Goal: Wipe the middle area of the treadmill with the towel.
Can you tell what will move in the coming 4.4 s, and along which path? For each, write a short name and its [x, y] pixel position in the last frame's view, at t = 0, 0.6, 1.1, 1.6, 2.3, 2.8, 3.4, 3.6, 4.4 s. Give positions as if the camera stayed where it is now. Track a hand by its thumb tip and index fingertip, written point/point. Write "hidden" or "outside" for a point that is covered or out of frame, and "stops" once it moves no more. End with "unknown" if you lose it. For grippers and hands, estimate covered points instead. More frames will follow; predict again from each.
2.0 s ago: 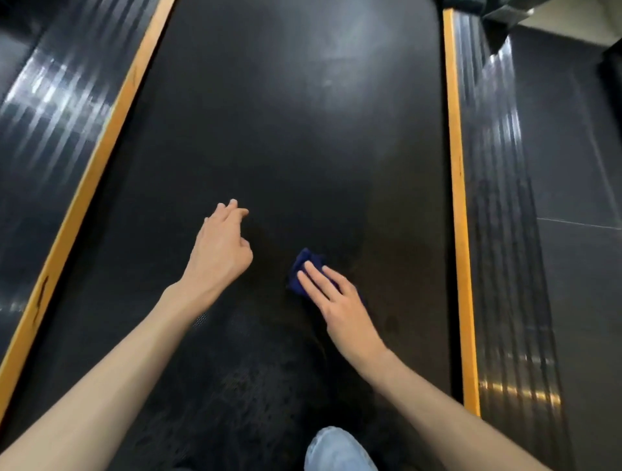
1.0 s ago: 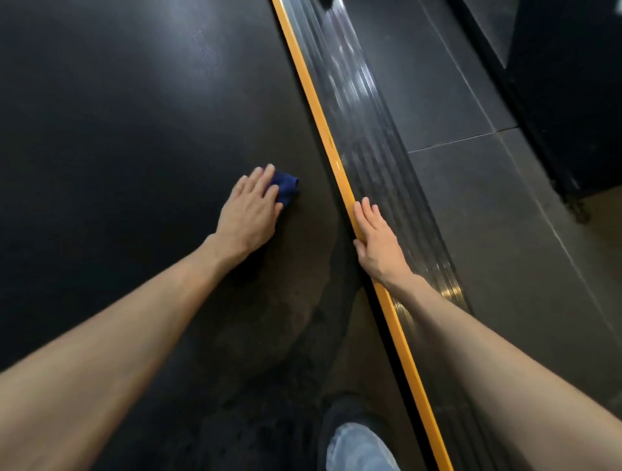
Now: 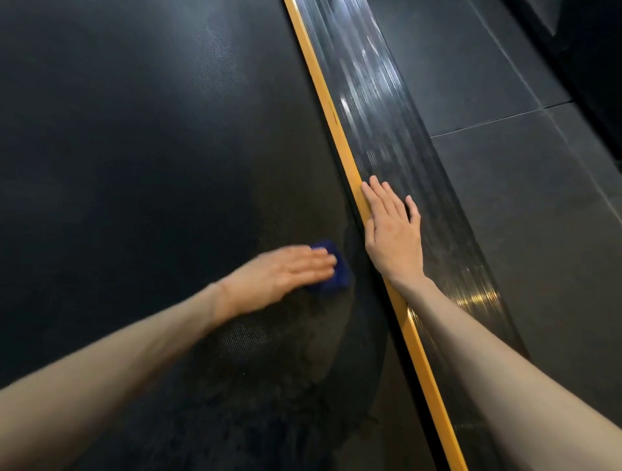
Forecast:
dark blue towel: [324, 268] [325, 276] [341, 275] [317, 224] [294, 139] [327, 304] [329, 317] [259, 165] [322, 339]
left hand: [302, 276]/[329, 267] [300, 290]/[331, 280] [324, 300]/[357, 284] [311, 239]/[334, 226] [279, 148]/[294, 139] [312, 332]/[336, 314] [307, 334]/[339, 326] [245, 183]/[262, 160] [331, 339]/[346, 327]

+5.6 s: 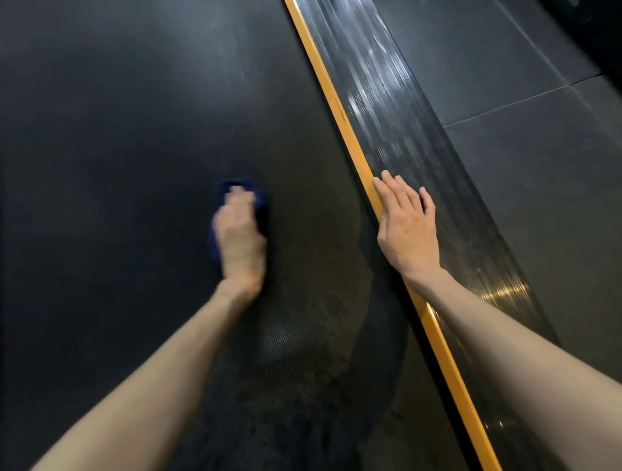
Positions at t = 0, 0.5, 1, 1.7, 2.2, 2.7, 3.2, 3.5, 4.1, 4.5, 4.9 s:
dark blue towel: [238, 211] [207, 192] [258, 241] [316, 269] [332, 305] [323, 290] [261, 244] [371, 327] [370, 370] [274, 220] [382, 350]
left hand: [243, 229]/[244, 198] [201, 218]/[205, 189] [243, 244]/[252, 217] [305, 301]/[335, 275] [329, 330]/[355, 294] [319, 316]/[345, 285] [248, 276]/[267, 243] [378, 359]/[407, 336] [381, 398]/[405, 376] [256, 249]/[283, 217] [372, 372]/[402, 371]
right hand: [382, 205]/[379, 177] [383, 205]/[379, 175] [397, 245]/[400, 208] [398, 252]/[407, 219] [397, 252]/[405, 219] [400, 251]/[406, 219] [399, 252]/[406, 219] [402, 254]/[406, 220] [402, 253]/[407, 221] [417, 271]/[420, 234] [425, 277]/[422, 244]

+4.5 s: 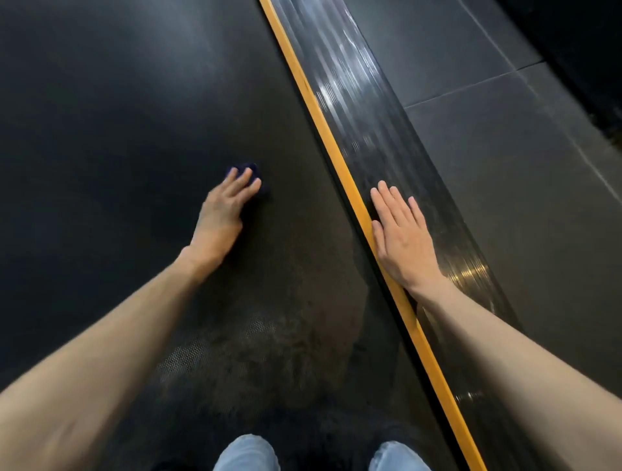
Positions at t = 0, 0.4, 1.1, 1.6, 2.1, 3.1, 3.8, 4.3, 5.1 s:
dark blue towel: [244, 182] [346, 294] [331, 251] [266, 107] [309, 228] [202, 300] [94, 371] [81, 332] [33, 361]
left hand: [228, 210]/[252, 180] [337, 313]/[364, 310] [314, 270]/[346, 267] [255, 121]/[272, 105] [318, 253]/[337, 239] [160, 294]/[147, 257] outside outside outside
right hand: [374, 220]/[376, 189] [382, 226]/[378, 197] [380, 227]/[379, 196] [381, 225]/[378, 197] [381, 227]/[379, 196] [178, 272]/[194, 242] [118, 388]/[64, 398] [103, 338]/[53, 338] [57, 378]/outside

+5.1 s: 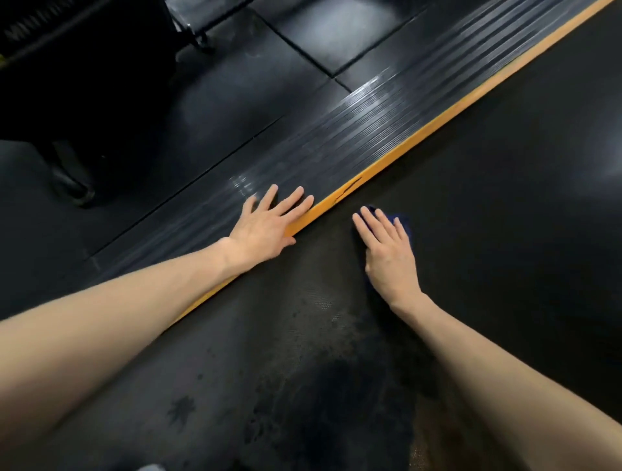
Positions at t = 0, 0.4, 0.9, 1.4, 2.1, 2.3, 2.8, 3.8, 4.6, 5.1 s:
dark blue towel: [385, 229] [385, 228] [385, 244] [353, 249] [417, 213] [321, 248] [288, 311] [430, 341] [428, 345] [353, 286]
left hand: [295, 236]/[309, 191] [292, 237]/[312, 193] [277, 228]/[314, 191] [285, 229]/[296, 195] [283, 229]/[292, 197] [284, 232]/[292, 201] [275, 241]/[290, 203] [253, 262]/[276, 217] [259, 262]/[280, 212] [261, 262]/[277, 209]
right hand: [373, 248]/[359, 216] [372, 245]/[361, 215] [380, 242]/[366, 215] [355, 271]/[335, 251] [415, 227]/[417, 194] [322, 272]/[304, 241] [288, 337]/[274, 309] [419, 354]/[427, 301] [425, 354]/[425, 308] [364, 308]/[343, 272]

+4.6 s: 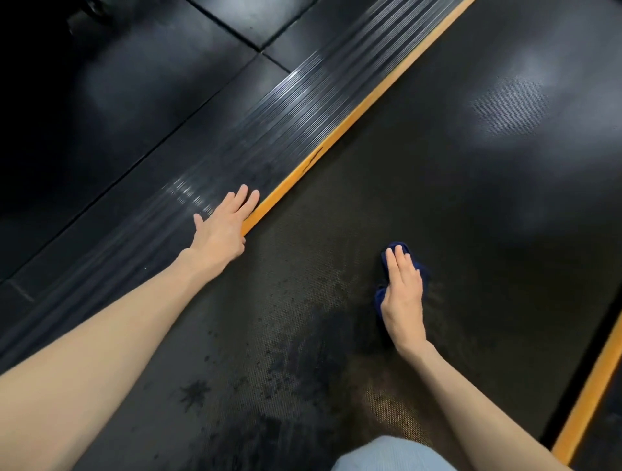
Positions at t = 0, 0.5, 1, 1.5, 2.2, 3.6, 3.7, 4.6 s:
dark blue towel: [400, 279] [333, 245] [376, 251] [397, 249] [298, 256] [302, 264] [257, 288] [422, 304]
left hand: [241, 239]/[254, 188] [244, 239]/[252, 185] [244, 241]/[252, 188] [244, 238]/[253, 189] [240, 233]/[253, 187] [220, 255]/[236, 210] [217, 256]/[233, 210] [211, 254]/[234, 206]
right hand: [399, 287]/[394, 250] [345, 261]/[322, 234] [382, 269]/[372, 235] [392, 257]/[391, 232] [301, 275]/[286, 260] [300, 292]/[298, 258] [271, 319]/[245, 287] [412, 325]/[427, 293]

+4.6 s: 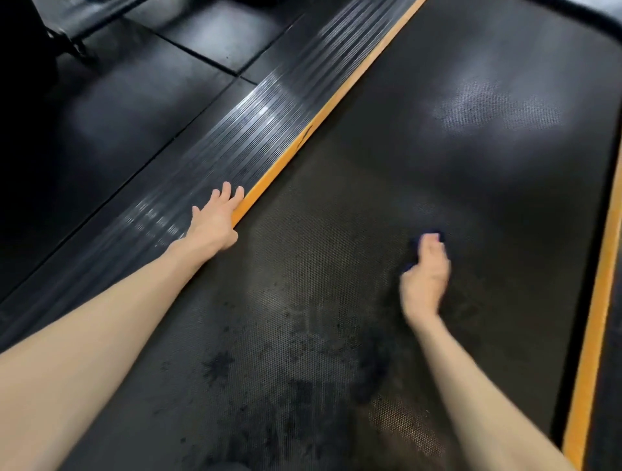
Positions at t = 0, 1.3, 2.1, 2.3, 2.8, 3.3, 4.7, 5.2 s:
dark blue towel: [428, 250] [249, 283] [336, 167] [266, 225] [263, 253] [256, 258] [297, 299] [323, 318]
left hand: [219, 229]/[237, 181] [220, 229]/[235, 187] [223, 229]/[235, 186] [225, 228]/[235, 185] [224, 228]/[234, 186] [216, 239]/[230, 198] [200, 262]/[213, 216] [202, 262]/[212, 215]
right hand: [422, 271]/[429, 240] [269, 301]/[238, 289] [336, 180]/[332, 155] [286, 242]/[257, 235] [289, 281]/[254, 260] [271, 298]/[237, 268] [325, 326]/[296, 308] [352, 350]/[311, 328]

